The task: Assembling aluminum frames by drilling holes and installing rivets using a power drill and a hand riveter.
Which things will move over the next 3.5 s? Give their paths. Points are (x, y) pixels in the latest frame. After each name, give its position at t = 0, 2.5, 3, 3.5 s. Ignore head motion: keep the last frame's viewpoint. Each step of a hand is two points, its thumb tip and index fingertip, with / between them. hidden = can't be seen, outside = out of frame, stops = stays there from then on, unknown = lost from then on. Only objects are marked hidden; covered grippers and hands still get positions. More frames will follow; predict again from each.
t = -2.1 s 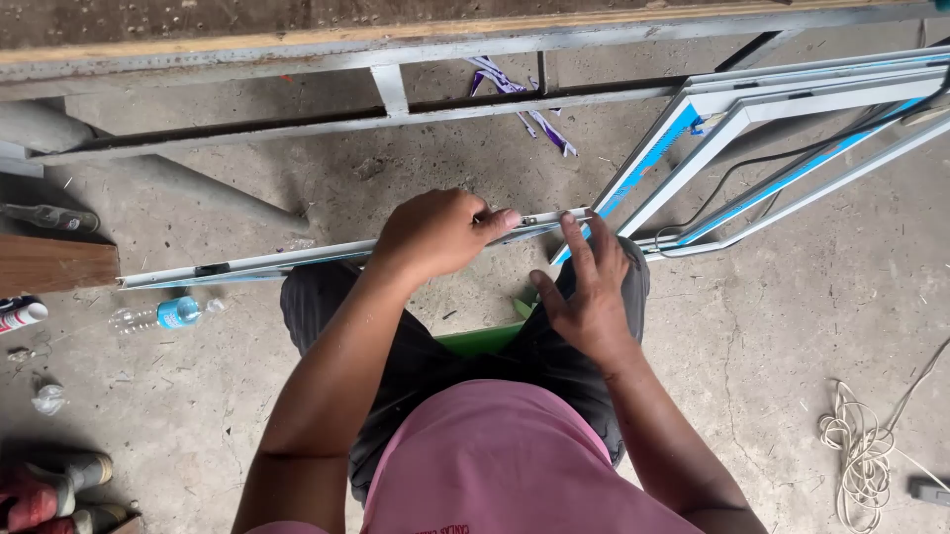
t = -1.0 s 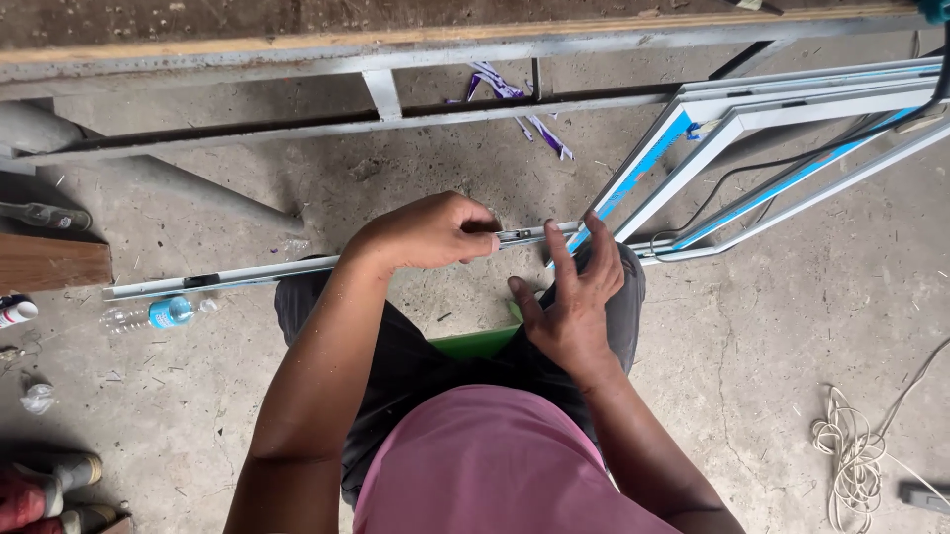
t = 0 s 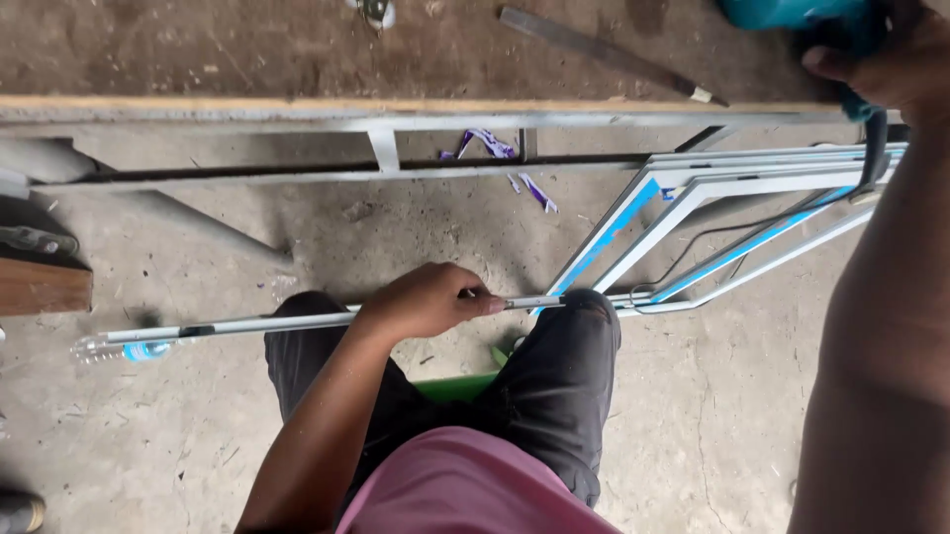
white aluminum frame with blue film: (330, 319) (326, 309) (326, 292) (325, 297)
teal power drill: (816, 22) hidden hidden (669, 292)
left hand: (503, 304)/(483, 313) (514, 283)/(481, 314) (516, 269)/(479, 297) (522, 272)/(465, 287)

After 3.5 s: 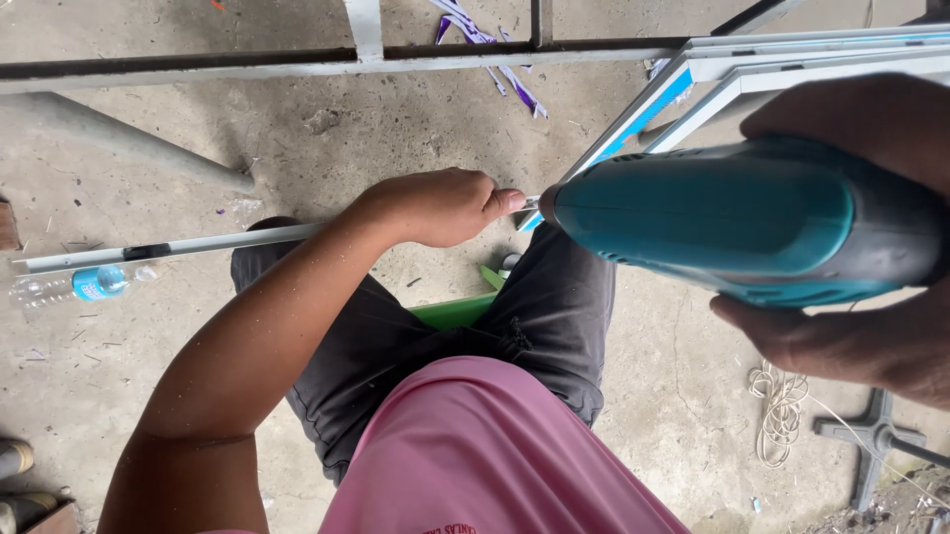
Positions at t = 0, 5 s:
teal power drill: (727, 223) (703, 242)
left hand: (524, 195)/(458, 215) (521, 213)/(473, 232)
right hand: (865, 182)/(817, 145) (750, 292)/(712, 186)

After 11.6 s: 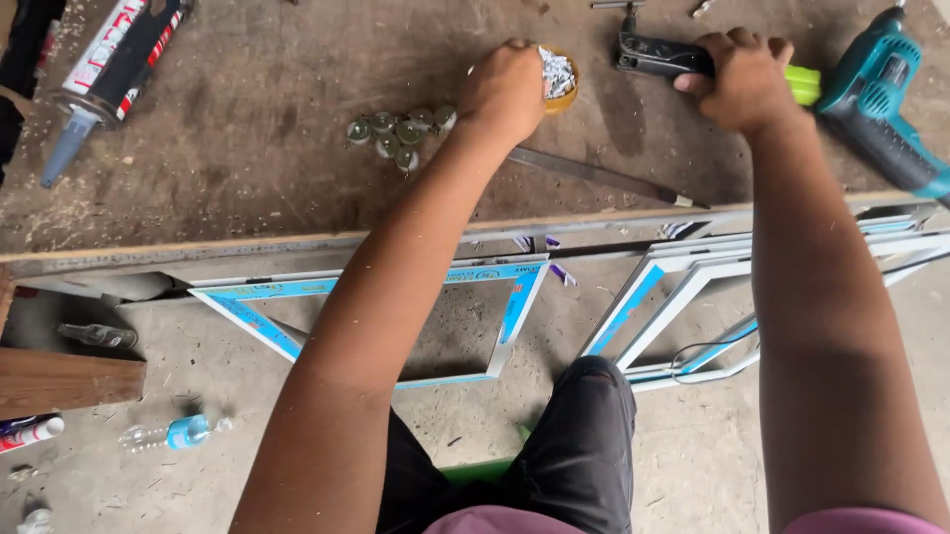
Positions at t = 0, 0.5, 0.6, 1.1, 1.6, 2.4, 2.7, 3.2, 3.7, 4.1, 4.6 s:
white aluminum frame with blue film: (364, 277) (364, 277) (364, 277) (364, 277) (364, 277) (361, 320) (348, 363) (347, 367) (341, 371) (331, 367) (326, 364)
black hand riveter with green handles: (698, 64) (877, 344) (756, 347) (615, 393) (587, 412) (610, 409) (604, 413) (607, 408) (612, 390) (602, 345) (616, 367)
left hand: (540, 88)/(525, 80) (521, 66)/(531, 75) (523, 67)/(529, 84) (566, 309)/(573, 304) (588, 372)/(592, 379) (473, 315)/(493, 293) (479, 351)/(502, 340) (473, 366)/(505, 346) (470, 365)/(501, 347) (483, 356)/(498, 341) (482, 356)/(495, 344)
right hand: (679, 80)/(698, 41) (851, 377)/(856, 361) (773, 380)/(791, 361) (626, 403)/(627, 406) (588, 426)/(591, 421) (605, 456)/(593, 411) (588, 460)/(590, 451) (599, 448)/(597, 440) (609, 419)/(623, 425) (603, 370)/(616, 345) (600, 391)/(620, 375)

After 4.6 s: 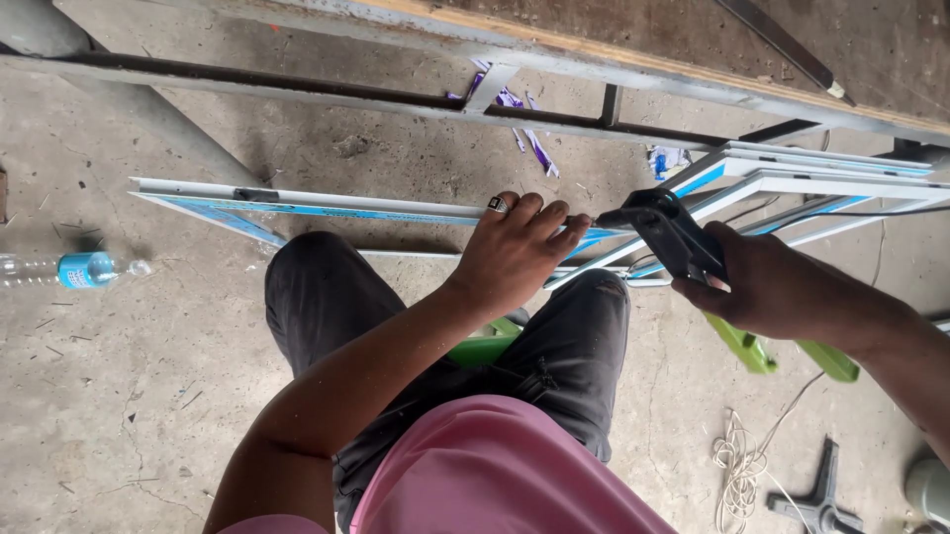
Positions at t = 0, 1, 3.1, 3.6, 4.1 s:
white aluminum frame with blue film: (378, 209) (362, 185) (437, 233) (420, 232) (423, 231)
teal power drill: hidden hidden hidden (819, 254) (790, 229)
black hand riveter with green handles: (701, 264) (684, 225) hidden hidden hidden
left hand: (550, 230)/(577, 219) (558, 217)/(576, 204) (556, 244)/(588, 238) (533, 243)/(585, 235) (547, 241)/(589, 238)
right hand: (678, 286)/(698, 273) (671, 252)/(697, 217) unknown

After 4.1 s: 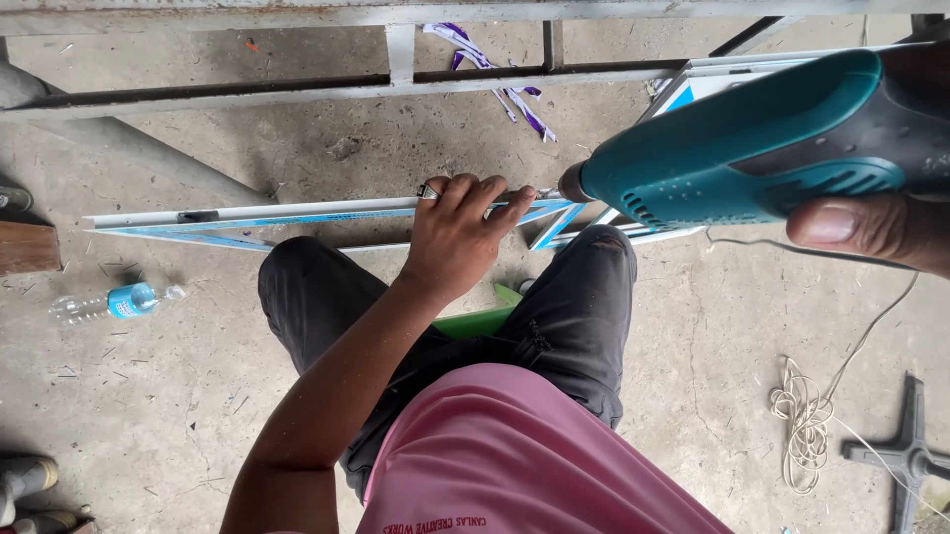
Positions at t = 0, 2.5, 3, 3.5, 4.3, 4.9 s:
white aluminum frame with blue film: (334, 211) (354, 206) (372, 219) (367, 217) (344, 226) (316, 228)
black hand riveter with green handles: hidden outside (714, 22) (776, 155) (637, 238) (643, 238)
left hand: (492, 205)/(528, 194) (500, 197)/(528, 191) (506, 210)/(533, 206) (516, 211)/(538, 201) (513, 221)/(534, 202) (498, 211)/(507, 215)

